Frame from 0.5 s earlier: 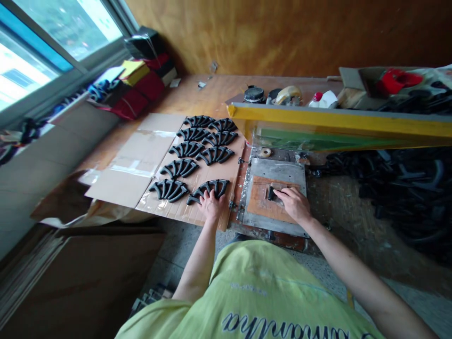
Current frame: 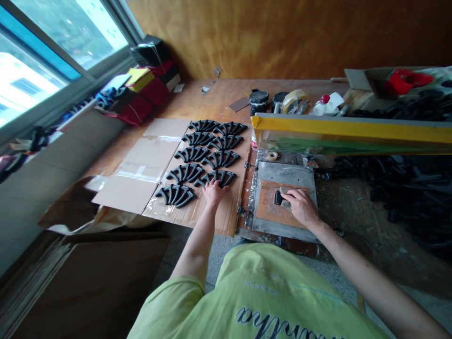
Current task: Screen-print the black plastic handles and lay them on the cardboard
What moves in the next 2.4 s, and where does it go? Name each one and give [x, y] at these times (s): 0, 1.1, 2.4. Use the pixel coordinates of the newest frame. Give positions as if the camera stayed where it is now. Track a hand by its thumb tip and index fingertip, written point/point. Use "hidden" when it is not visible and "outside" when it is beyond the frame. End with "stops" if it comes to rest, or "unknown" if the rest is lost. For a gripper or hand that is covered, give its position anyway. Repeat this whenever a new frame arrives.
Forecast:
yellow-edged screen printing frame: [339, 137] [284, 197] [294, 194]
small ink squeegee: hidden [285, 176] [293, 158]
left hand: [227, 188]/[220, 182] [256, 202]/[249, 191] [252, 181]/[254, 182]
right hand: [290, 200]/[279, 194] [289, 181]/[290, 171] [326, 158]/[327, 150]

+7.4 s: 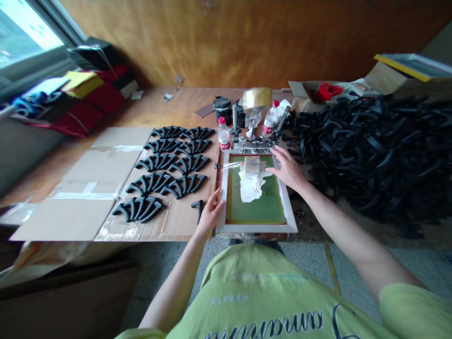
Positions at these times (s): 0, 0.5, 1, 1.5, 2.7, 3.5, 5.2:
yellow-edged screen printing frame: [255, 190] [255, 191] [255, 190] [276, 140] [277, 123] [256, 189] [279, 127]
small ink squeegee: [252, 167] [261, 196] [249, 177] hidden hidden [255, 164] [255, 164]
black plastic handle: hidden hidden hidden [257, 191] [190, 211] [194, 210] [194, 210]
black plastic handle: hidden hidden hidden hidden [284, 182] hidden [254, 190]
left hand: [224, 200]/[221, 191] [227, 202]/[224, 195] [226, 201]/[222, 194] [199, 135]/[218, 141] [197, 211]/[192, 220] [222, 199]/[221, 192] [203, 135]/[216, 134]
right hand: [271, 167]/[271, 154] [264, 195]/[260, 198] [254, 184]/[250, 177] [268, 181]/[273, 182] [285, 186]/[283, 179] [283, 170]/[280, 166] [264, 185]/[269, 185]

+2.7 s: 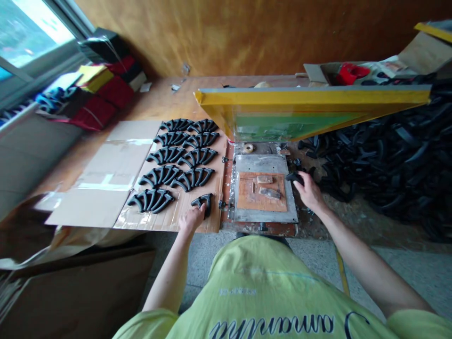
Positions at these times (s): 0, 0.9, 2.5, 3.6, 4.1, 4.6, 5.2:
yellow-edged screen printing frame: [290, 113] [264, 184] [292, 118] [294, 113] [294, 113] [270, 180] [263, 185]
small ink squeegee: hidden [264, 158] [264, 158] [264, 158] [264, 158] [264, 158] [263, 195]
black plastic handle: [295, 178] hidden [262, 186] [193, 206] stops
black plastic handle: hidden hidden hidden [306, 184] [261, 189] hidden hidden
left hand: [206, 204]/[200, 212] [229, 194]/[229, 186] [209, 128]/[223, 126] [199, 209]/[196, 217] [213, 149]/[219, 154] [217, 172]/[229, 175] [233, 195]/[231, 189]
right hand: [296, 182]/[294, 174] [295, 164]/[292, 160] [273, 180]/[279, 180] [308, 188]/[307, 179] [259, 188]/[260, 188] [297, 164]/[289, 162] [270, 192]/[264, 195]

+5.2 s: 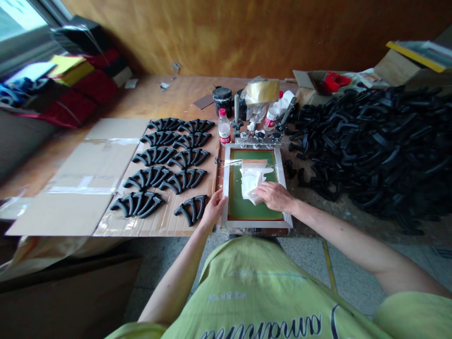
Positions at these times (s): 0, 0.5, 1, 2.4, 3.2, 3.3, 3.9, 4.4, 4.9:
yellow-edged screen printing frame: [256, 186] [256, 185] [275, 152] [288, 114] [259, 183] [256, 185] [255, 185] [256, 184] [284, 132]
small ink squeegee: [257, 196] [255, 189] [257, 158] [257, 158] [257, 158] [257, 158] [261, 194] [252, 176] hidden
black plastic handle: hidden hidden [260, 188] [182, 211] [177, 213] stops
black plastic handle: hidden hidden hidden [298, 175] hidden hidden hidden hidden [259, 188]
left hand: [226, 197]/[224, 191] [227, 196]/[223, 190] [201, 136]/[221, 142] [186, 200]/[185, 207] [220, 181]/[224, 179] [226, 193]/[221, 184] [226, 196]/[223, 189] [226, 194]/[221, 186] [204, 129]/[221, 133]
right hand: [263, 193]/[257, 196] [257, 192]/[253, 191] [283, 158]/[283, 161] [301, 178]/[294, 172] [289, 170]/[284, 167] [282, 163]/[282, 151] [262, 194]/[259, 196] [253, 183]/[249, 176] [270, 175]/[274, 177]

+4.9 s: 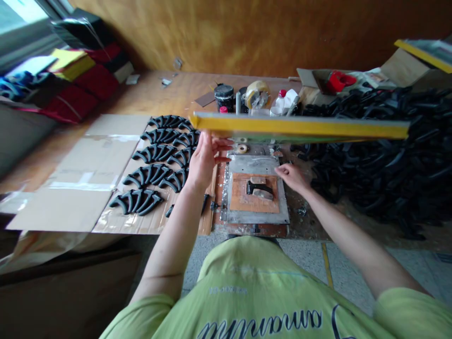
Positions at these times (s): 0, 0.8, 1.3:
yellow-edged screen printing frame: [286, 132] [289, 114] [289, 114]
black plastic handle: [259, 188] [170, 212] hidden
left hand: [204, 128]/[222, 132] [179, 205]/[186, 211] unknown
right hand: [270, 175]/[274, 177] [315, 185]/[312, 182] [314, 191]/[315, 186]

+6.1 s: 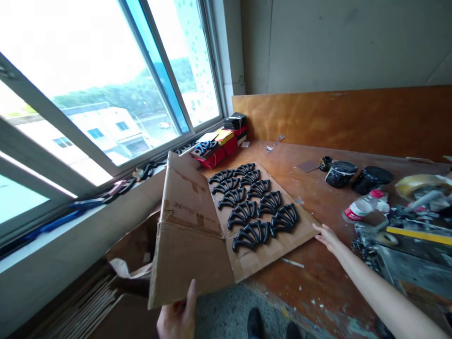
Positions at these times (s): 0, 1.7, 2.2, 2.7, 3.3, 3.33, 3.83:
folded cardboard sheet: [222, 231] [239, 236] [237, 234] [248, 228] [259, 223] [260, 222] [271, 231]
bunch of black plastic handles: [270, 202] [222, 211] [210, 222] [212, 215] [214, 207] [214, 208] [220, 219]
black plastic handle: [292, 211] [208, 200] [192, 196] hidden hidden hidden hidden
black plastic handle: [288, 215] [206, 204] [192, 199] hidden hidden hidden hidden
black plastic handle: [285, 218] [205, 207] [192, 203] hidden hidden hidden hidden
black plastic handle: [281, 222] [203, 210] [192, 206] hidden hidden hidden hidden
black plastic handle: [278, 227] [200, 216] [193, 210] hidden hidden hidden hidden
right hand: [311, 224]/[317, 223] [351, 268]/[347, 265] [308, 198]/[309, 193] unknown

